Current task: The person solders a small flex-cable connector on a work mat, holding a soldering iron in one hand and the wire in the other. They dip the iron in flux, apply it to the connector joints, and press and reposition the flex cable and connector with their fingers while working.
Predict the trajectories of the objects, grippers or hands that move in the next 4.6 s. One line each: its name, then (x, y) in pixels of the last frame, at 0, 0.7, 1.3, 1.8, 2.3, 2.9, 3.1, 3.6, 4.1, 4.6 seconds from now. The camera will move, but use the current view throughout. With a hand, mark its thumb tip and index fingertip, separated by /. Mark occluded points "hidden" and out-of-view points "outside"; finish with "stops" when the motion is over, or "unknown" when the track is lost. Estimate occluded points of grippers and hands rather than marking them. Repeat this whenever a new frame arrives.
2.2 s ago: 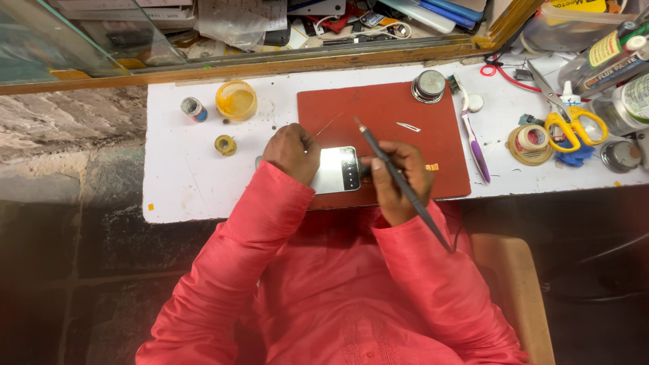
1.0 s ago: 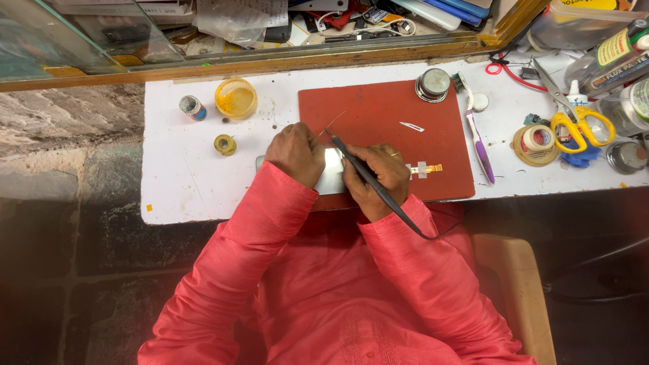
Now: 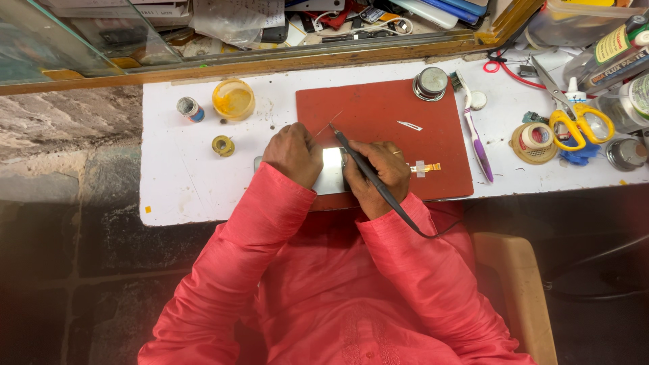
black soldering iron: (366, 169) (362, 179) (350, 182) (348, 183) (348, 177) (333, 189) (331, 185) (324, 189) (321, 182) (322, 173)
thin wire: (329, 124) (322, 134) (308, 140) (304, 144) (303, 139) (299, 135) (300, 132) (296, 133) (291, 130) (290, 125)
left hand: (308, 142)/(305, 144) (303, 153)/(299, 156) (291, 157)/(287, 159) (287, 162)/(283, 165) (285, 159)/(281, 162) (281, 156)/(278, 157) (284, 150)/(278, 156) (281, 153)/(275, 158) (272, 151)/(269, 152) (272, 146)/(269, 147)
right hand: (349, 151)/(353, 140) (346, 160)/(349, 151) (334, 165)/(338, 152) (330, 166)/(336, 153) (331, 162)/(337, 148) (312, 174)/(316, 163) (308, 173)/(311, 161) (304, 176)/(305, 166) (301, 167)/(303, 156) (304, 160)/(307, 149)

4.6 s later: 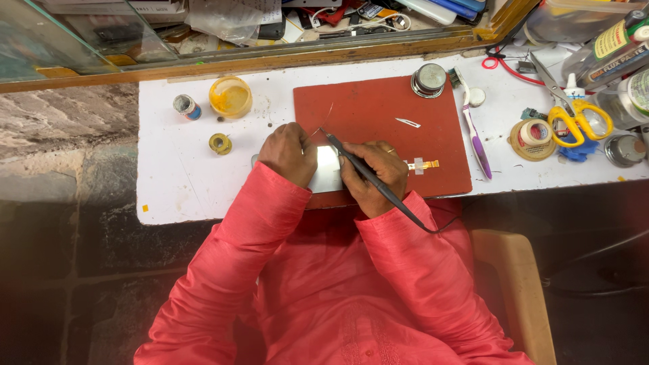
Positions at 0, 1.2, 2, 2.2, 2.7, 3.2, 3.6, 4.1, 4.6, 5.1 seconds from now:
black soldering iron: (363, 170) (382, 164) (376, 160) (376, 142) (268, 237) (258, 239) (244, 248) (120, 265) (192, 258) (248, 254)
thin wire: (323, 122) (325, 128) (315, 127) (313, 126) (250, 221) (219, 243) (193, 255) (68, 281) (132, 251) (169, 234)
left hand: (305, 143)/(302, 144) (304, 145)/(301, 146) (292, 146)/(290, 148) (292, 134)/(291, 138) (232, 232)/(236, 233) (200, 252)/(204, 251) (164, 248)/(173, 232) (49, 275)/(72, 256) (81, 246)/(84, 235) (154, 235)/(152, 230)
right hand: (345, 157)/(348, 146) (359, 147)/(363, 136) (360, 144)/(364, 135) (349, 133)/(353, 122) (239, 243)/(252, 220) (234, 240)/(252, 230) (218, 251)/(238, 239) (79, 263)/(113, 240) (159, 251)/(189, 237) (237, 250)/(242, 238)

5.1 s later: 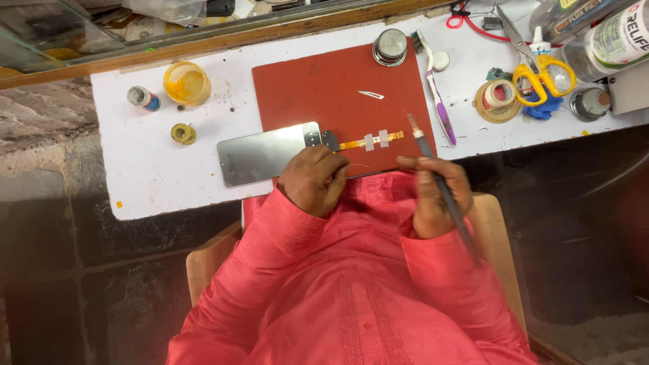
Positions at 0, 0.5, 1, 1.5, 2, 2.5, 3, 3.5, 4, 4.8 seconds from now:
black soldering iron: (436, 174) (404, 165) (403, 166) (438, 170) (444, 180) (428, 189) (422, 190) stops
thin wire: (357, 165) (362, 163) (365, 163) (363, 153) hidden hidden hidden hidden hidden hidden
left hand: (341, 169)/(342, 163) (347, 168)/(349, 161) (353, 167)/(351, 163) (351, 158)/(350, 156) (364, 153)/(363, 149) stops
right hand: (423, 172)/(427, 161) (373, 168)/(387, 152) (377, 168)/(388, 154) (418, 171)/(429, 161) (434, 177)/(435, 165) (414, 182)/(425, 171) (409, 182)/(417, 173) (404, 181)/(412, 173) stops

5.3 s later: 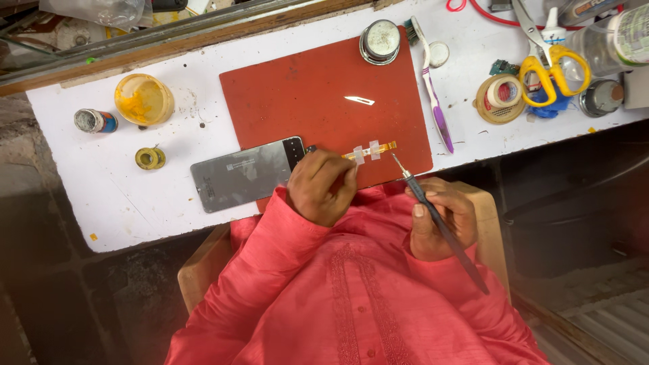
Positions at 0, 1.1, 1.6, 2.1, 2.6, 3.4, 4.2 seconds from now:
black soldering iron: (427, 206) (297, 212) (299, 220) (297, 215) (301, 212) (304, 213) (315, 224)
silver scalpel blade: (359, 100) (359, 100) (362, 90) (278, 85) (183, 80) (181, 78) (393, 154)
left hand: (350, 170)/(349, 167) (313, 229)/(317, 223) (312, 235)/(315, 230) (307, 231)/(309, 226) (314, 231)/(316, 226) (319, 232)/(319, 227) (328, 242)/(329, 239)
right hand: (416, 202)/(432, 194) (367, 323)/(351, 315) (373, 104)/(369, 93) (372, 86)/(372, 80) (195, 80)/(186, 74) (186, 76)/(183, 69) (400, 159)/(405, 155)

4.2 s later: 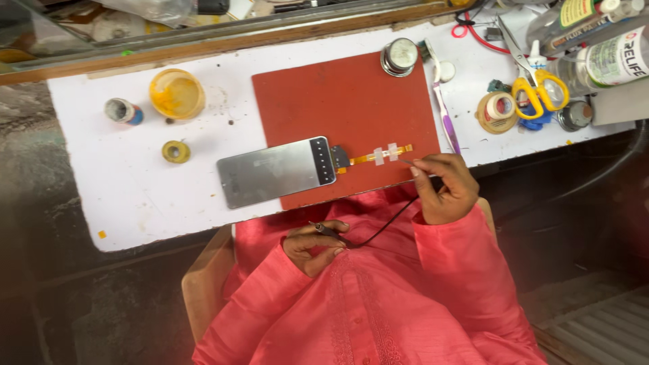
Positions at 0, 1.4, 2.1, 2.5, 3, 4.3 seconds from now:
black soldering iron: (328, 232) (333, 231) (333, 230) (333, 230) (343, 225) (371, 167)
silver scalpel blade: (407, 162) (397, 157) (395, 157) (394, 160) (407, 157) (408, 153)
left hand: (340, 250)/(342, 246) (345, 247)/(346, 244) (346, 248)/(347, 244) (345, 248)/(347, 244) (355, 244)/(358, 239) (373, 192)/(371, 190)
right hand: (413, 167)/(418, 162) (403, 162)/(405, 158) (402, 165)/(402, 160) (403, 168)/(403, 162) (412, 167)/(417, 159) (412, 165)/(416, 155)

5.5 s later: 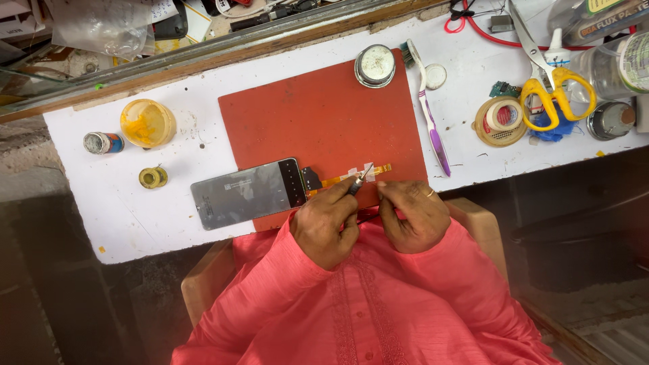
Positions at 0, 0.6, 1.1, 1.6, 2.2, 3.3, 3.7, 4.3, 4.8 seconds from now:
right hand: (387, 193)/(382, 184) (382, 192)/(378, 184) (382, 193)/(378, 185) (383, 184)/(378, 177) (384, 182)/(378, 176) (388, 184)/(383, 178) (377, 199)/(371, 194) (380, 203)/(372, 193) (376, 207)/(370, 195)

